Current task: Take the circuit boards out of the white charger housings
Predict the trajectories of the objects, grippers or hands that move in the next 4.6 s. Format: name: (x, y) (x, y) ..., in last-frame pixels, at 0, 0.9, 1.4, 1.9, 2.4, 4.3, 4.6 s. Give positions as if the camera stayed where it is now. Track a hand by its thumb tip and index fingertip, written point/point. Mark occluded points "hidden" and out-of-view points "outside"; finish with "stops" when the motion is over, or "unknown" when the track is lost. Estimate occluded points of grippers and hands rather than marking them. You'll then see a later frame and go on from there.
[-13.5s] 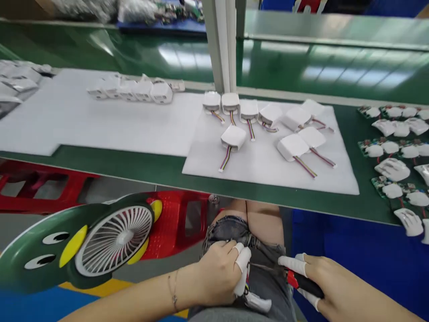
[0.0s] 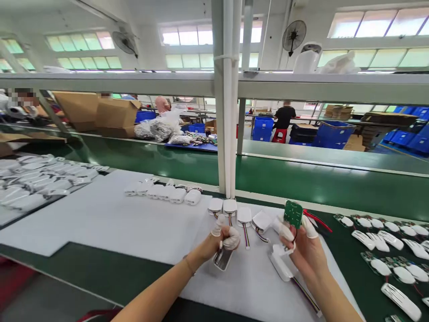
white charger housing with colored wires: (224, 253) (223, 250) (222, 258) hidden hidden (211, 242) (212, 244)
green circuit board with wired plug cover: (293, 215) (255, 245) (257, 248) (250, 252) (248, 252) (249, 261) (248, 259)
left hand: (219, 215)/(222, 247) (239, 245)/(231, 261) (238, 259)/(236, 268) (234, 265)/(229, 278) (228, 262)/(227, 275) (227, 256)/(236, 252) (228, 260)/(237, 253)
right hand: (296, 216)/(285, 224) (254, 255)/(254, 233) (250, 252)/(257, 236) (250, 262)/(245, 239) (249, 266)/(240, 240) (247, 283)/(244, 249) unknown

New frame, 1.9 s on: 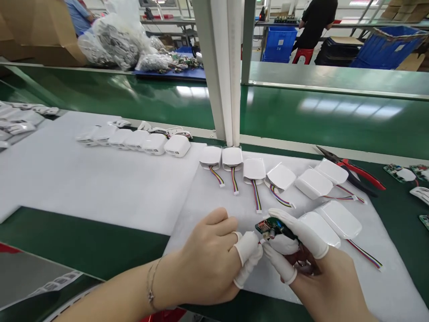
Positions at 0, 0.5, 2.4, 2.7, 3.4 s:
white charger housing with colored wires: hidden hidden (209, 215) (210, 216) (224, 233)
green circuit board with wired plug cover: (276, 233) (272, 233) (272, 242) (271, 240) (267, 237)
left hand: (248, 249)/(240, 262) (238, 240)/(236, 256) (237, 245)/(252, 234) (238, 249)/(253, 234) (230, 264)/(235, 210)
right hand: (274, 242)/(268, 214) (272, 248)/(261, 218) (267, 267)/(266, 228) unknown

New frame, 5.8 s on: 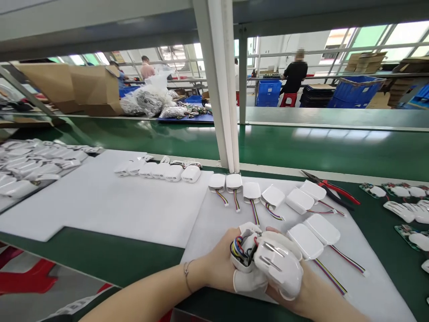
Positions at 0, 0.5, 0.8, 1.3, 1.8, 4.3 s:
red-handled needle-nose pliers: (324, 184) (324, 184) (324, 184) (324, 184) (324, 184) (306, 316)
white charger housing with colored wires: (244, 254) (245, 250) (248, 250) (241, 246) (242, 246) (248, 275)
left hand: (272, 281)/(270, 263) (269, 269)/(259, 251) (264, 269)/(252, 250) (251, 248)/(254, 226) (238, 248)/(253, 230) (245, 261)/(260, 254)

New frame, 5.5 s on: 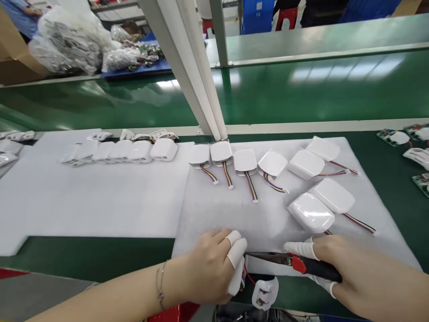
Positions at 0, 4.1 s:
white charger housing with colored wires: (235, 271) (208, 310)
left hand: (229, 271)/(247, 250) (234, 290)/(214, 278)

